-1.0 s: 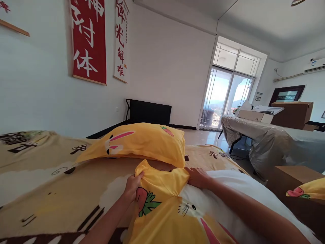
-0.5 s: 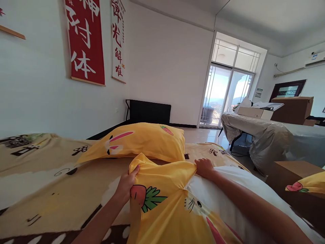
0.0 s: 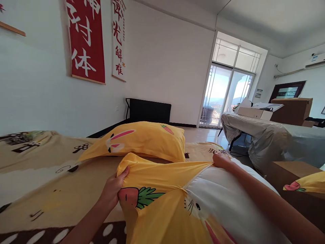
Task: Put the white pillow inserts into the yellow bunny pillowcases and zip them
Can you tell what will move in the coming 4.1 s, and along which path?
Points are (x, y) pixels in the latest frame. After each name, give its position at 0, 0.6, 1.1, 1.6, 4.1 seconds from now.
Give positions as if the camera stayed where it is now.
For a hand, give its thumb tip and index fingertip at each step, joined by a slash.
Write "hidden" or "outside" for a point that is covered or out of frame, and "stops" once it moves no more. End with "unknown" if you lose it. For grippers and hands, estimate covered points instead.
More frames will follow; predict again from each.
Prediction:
yellow bunny pillowcase: (162, 200) (148, 180) (145, 181) (141, 182) (138, 199)
white pillow insert: (234, 207) (252, 208) (231, 202) (220, 203) (226, 207)
left hand: (133, 168)/(134, 169) (112, 143)/(113, 148) (189, 187)/(190, 168) (187, 174)/(186, 169) (178, 182)/(179, 179)
right hand: (212, 162)/(213, 161) (239, 155)/(230, 154) unknown

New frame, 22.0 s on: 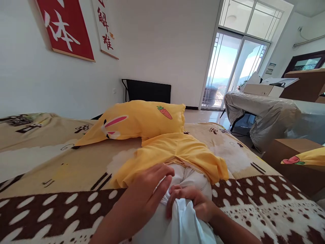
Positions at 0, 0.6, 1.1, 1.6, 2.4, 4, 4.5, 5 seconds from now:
yellow bunny pillowcase: (173, 153) (177, 152) (173, 154) (173, 152) (173, 152) (182, 147) (185, 155) (176, 142)
white pillow insert: (180, 210) (194, 206) (181, 209) (178, 206) (178, 208) hidden (192, 207) (182, 186)
left hand: (171, 181)/(176, 184) (182, 177)/(185, 187) (179, 179)/(172, 188) (174, 164)/(174, 162) (174, 161)/(171, 166) (190, 161)/(185, 160) (183, 189)/(188, 179) (178, 155)/(180, 152)

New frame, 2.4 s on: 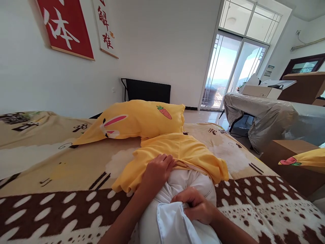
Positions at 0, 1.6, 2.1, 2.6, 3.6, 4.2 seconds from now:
yellow bunny pillowcase: (173, 152) (182, 147) (185, 155) (176, 142) (184, 136) (189, 139)
white pillow insert: (178, 207) hidden (192, 205) (181, 185) (183, 165) (192, 172)
left hand: (174, 161)/(170, 166) (190, 160)/(185, 159) (183, 188)/(188, 178) (177, 154)/(180, 152) (201, 157)/(203, 156) (180, 153)/(179, 143)

